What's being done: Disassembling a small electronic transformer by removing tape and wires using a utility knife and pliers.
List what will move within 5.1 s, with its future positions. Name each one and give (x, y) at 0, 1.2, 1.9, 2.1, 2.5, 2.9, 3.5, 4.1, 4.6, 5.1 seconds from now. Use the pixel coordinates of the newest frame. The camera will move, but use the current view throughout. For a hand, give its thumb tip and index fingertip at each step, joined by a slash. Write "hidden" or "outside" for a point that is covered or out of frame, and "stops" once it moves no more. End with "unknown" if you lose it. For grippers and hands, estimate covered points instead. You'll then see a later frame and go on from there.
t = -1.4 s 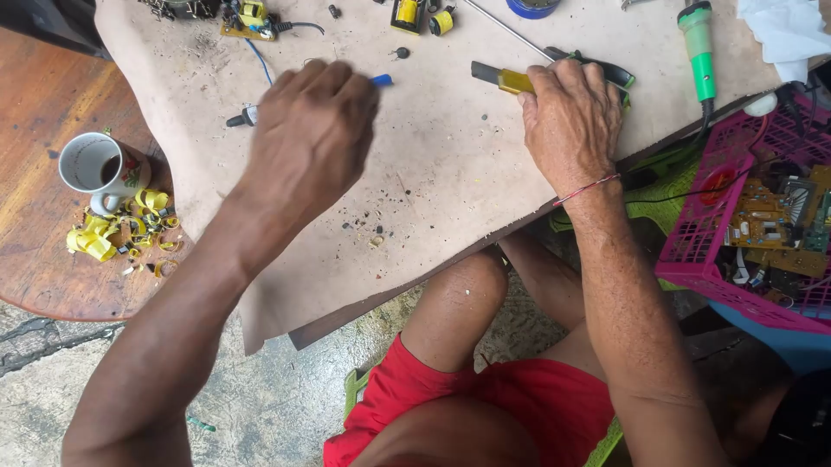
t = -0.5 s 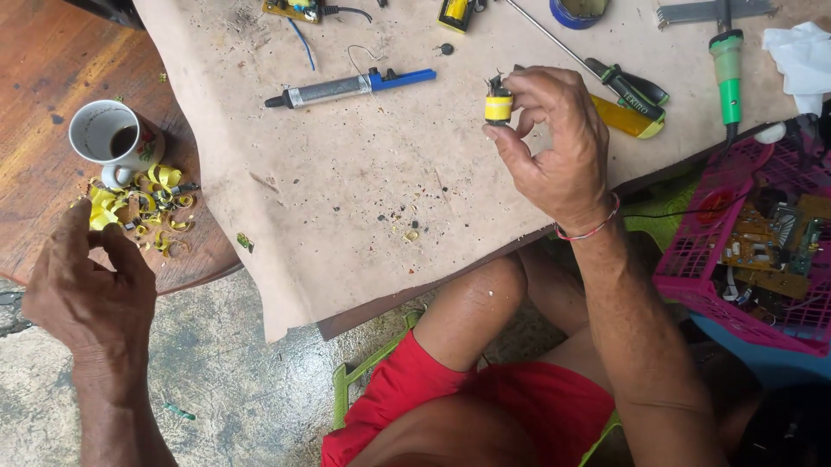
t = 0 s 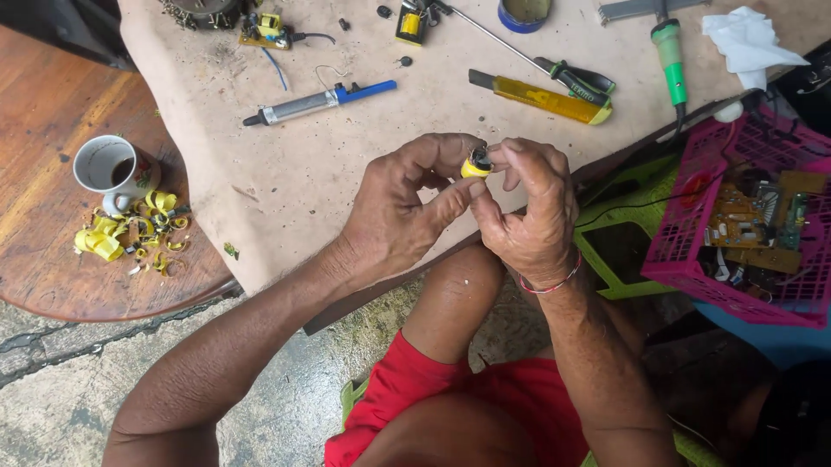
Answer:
small yellow-taped transformer: (476, 163) (468, 141) (442, 103) (440, 102) (445, 114) (442, 120) (440, 117) (436, 117) (428, 119) (407, 117)
black and green pliers: (576, 80) (576, 80) (567, 73) (597, 51) (516, 123) (508, 127) (499, 130) (482, 125) (484, 133) (496, 90)
left hand: (478, 186)/(479, 154) (477, 167)/(494, 165) (441, 123)/(460, 115) (447, 125)/(464, 116) (455, 135)/(472, 119) (457, 139)/(481, 128) (446, 131)/(471, 131) (441, 124)/(465, 133) (435, 131)/(443, 129) (429, 142)/(441, 124)
right hand: (482, 174)/(510, 149) (506, 146)/(501, 157) (557, 81)/(577, 64) (572, 68)/(611, 50) (513, 137)/(502, 99) (507, 146)/(495, 88) (491, 137)/(495, 120) (471, 130)/(468, 113) (479, 144)/(477, 147) (500, 109)/(507, 77)

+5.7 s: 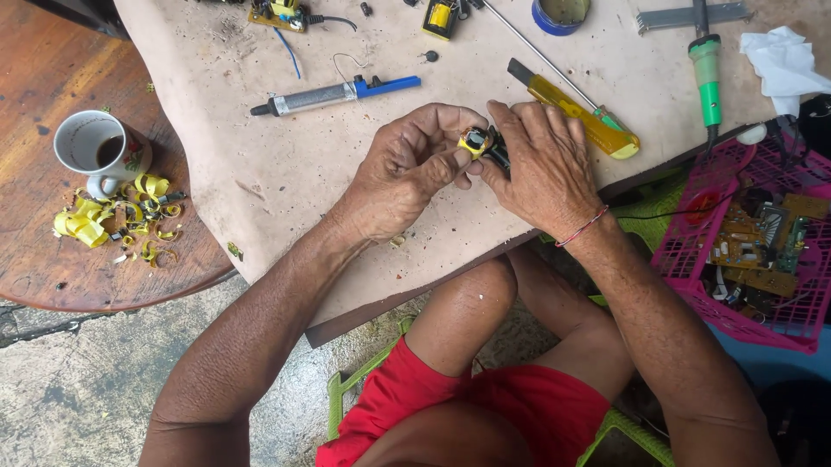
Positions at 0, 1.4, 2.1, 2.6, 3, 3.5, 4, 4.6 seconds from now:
small yellow-taped transformer: (475, 141) (486, 150) (483, 153) (473, 139) (480, 143) (493, 159) (489, 165) (495, 172)
black and green pliers: (497, 152) (519, 143) stops
yellow utility knife: (576, 113) (576, 113) (576, 113) (552, 97) (599, 121) (516, 203) (509, 203) (518, 210)
left hand: (471, 154)/(483, 131) (477, 152)/(493, 138) (475, 144)/(478, 148) (460, 132)/(482, 115) (478, 161)/(484, 129) (491, 181)/(502, 143) (491, 187)/(495, 152) (495, 197)/(497, 162)
right hand: (482, 165)/(493, 105) (508, 154)/(506, 146) (516, 153)/(508, 148) (546, 122)/(559, 82) (607, 151)/(613, 86) (515, 224)/(519, 174) (510, 223)/(511, 165) (515, 228)/(518, 163)

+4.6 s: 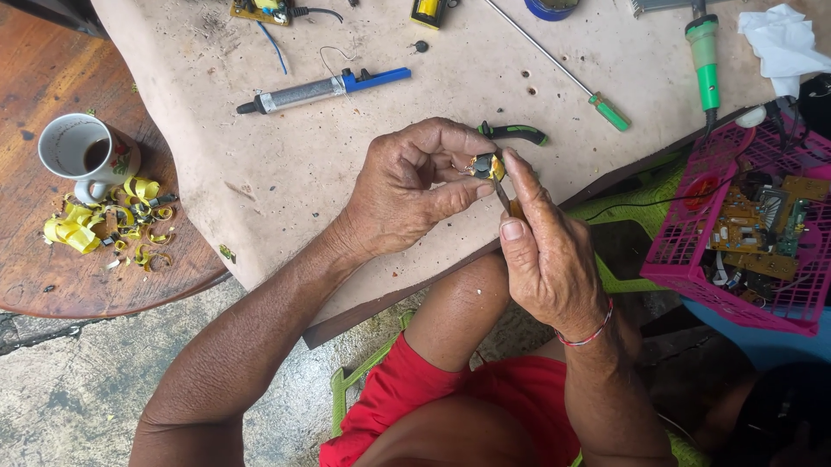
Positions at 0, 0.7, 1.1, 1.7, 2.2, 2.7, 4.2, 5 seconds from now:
small yellow-taped transformer: (487, 166) (487, 177) (497, 178) (485, 170) (484, 176) (484, 173) (473, 134) (479, 149)
yellow utility knife: (512, 205) (505, 199) (517, 194) (510, 195) (541, 180) (559, 160) (508, 182) (502, 190)
thin yellow tape strip: hidden hidden hidden (499, 176) (516, 161) (528, 151) (466, 262) (466, 262)
left hand: (487, 192)/(489, 156) (494, 203)/(490, 176) (492, 199)/(501, 169) (494, 194)/(497, 152) (488, 194)/(510, 135) (485, 187)/(508, 143) (459, 144)/(472, 115) (468, 163)/(478, 138)
right hand: (509, 223)/(510, 156) (501, 215)/(508, 171) (523, 209)/(508, 185) (514, 215)/(501, 181) (547, 197)/(530, 173) (570, 176)/(550, 142) (505, 197)/(504, 142) (493, 206)/(502, 158)

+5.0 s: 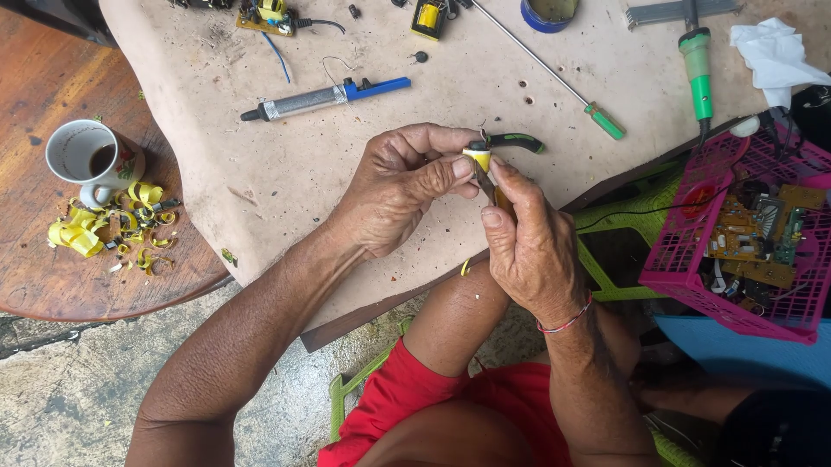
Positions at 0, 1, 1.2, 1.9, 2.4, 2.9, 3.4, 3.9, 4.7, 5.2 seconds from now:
small yellow-taped transformer: (476, 156) (493, 158) (490, 162) (483, 153) (485, 160) (462, 140) (468, 144) (457, 141) (457, 136) (479, 167)
yellow utility knife: (499, 196) (512, 194) (504, 193) (497, 182) (499, 181) (499, 183) (500, 191) (486, 183) (623, 151) hidden
left hand: (466, 169)/(476, 146) (481, 169)/(497, 141) (481, 177)/(491, 148) (483, 173)/(486, 143) (484, 180)/(488, 148) (458, 160)/(466, 118) (467, 169)/(465, 128) (463, 160)/(450, 128) (469, 158)/(461, 126) (483, 167)/(484, 134)
right hand: (490, 211)/(499, 164) (506, 206)/(511, 157) (497, 207)/(506, 164) (487, 195)/(499, 157) (489, 193)/(498, 163) (498, 196)/(501, 136) (495, 207)/(496, 149) (490, 196)/(480, 143) (554, 160)/(585, 54) unknown

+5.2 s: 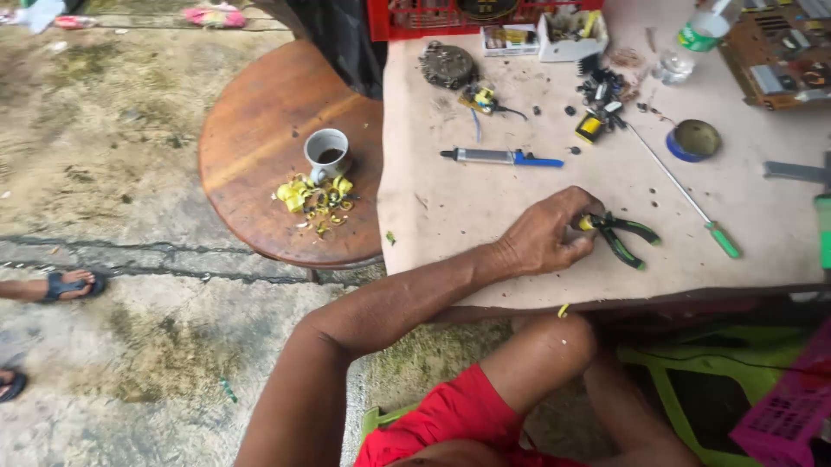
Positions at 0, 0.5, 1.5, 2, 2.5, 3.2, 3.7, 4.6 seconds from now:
small yellow-taped transformer: (587, 222) (581, 178) (575, 193) (577, 194) (569, 185) (582, 186) (579, 194) (571, 184)
yellow utility knife: hidden hidden (593, 223) (602, 223) (648, 210) (599, 219) (603, 219) (625, 210)
left hand: (590, 223)/(598, 198) (576, 198)/(579, 174) (576, 205)/(576, 176) (577, 206)/(576, 178) (574, 196)/(575, 174) (577, 200)/(580, 170) (580, 205)/(580, 175) (577, 194)/(587, 164)

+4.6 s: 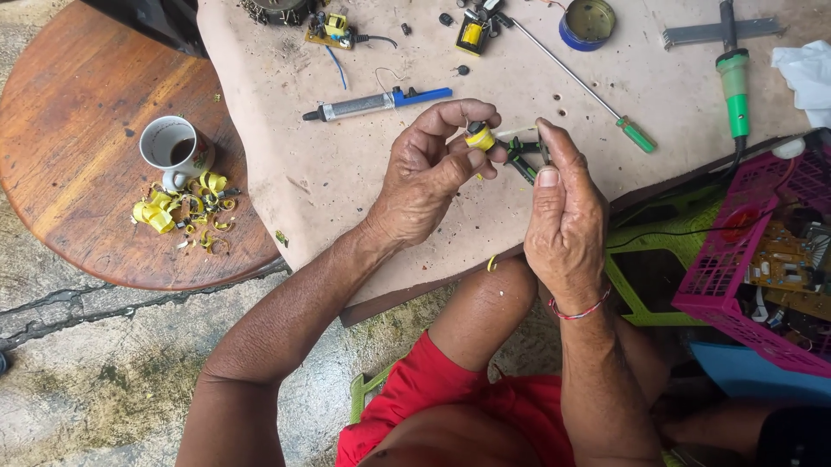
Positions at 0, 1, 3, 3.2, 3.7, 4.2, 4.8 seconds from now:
small yellow-taped transformer: (479, 136) (472, 123) (474, 113) (476, 120) (483, 134) (486, 142) (504, 153)
yellow utility knife: (544, 156) (569, 134) (530, 48) (512, 164) (502, 162) (509, 168) (515, 178)
translucent tape strip: (515, 131) hidden (472, 202) stops
left hand: (487, 148)/(492, 108) (472, 140)/(465, 89) (466, 124)/(473, 94) (469, 130)/(478, 104) (476, 143)/(485, 116) (483, 149)/(488, 123) (496, 163)/(501, 141)
right hand: (554, 168)/(544, 119) (574, 149)/(569, 100) (543, 104)/(532, 53) (526, 176)/(516, 133) (511, 180)/(499, 134) (517, 177)/(504, 133) (521, 192)/(522, 130)

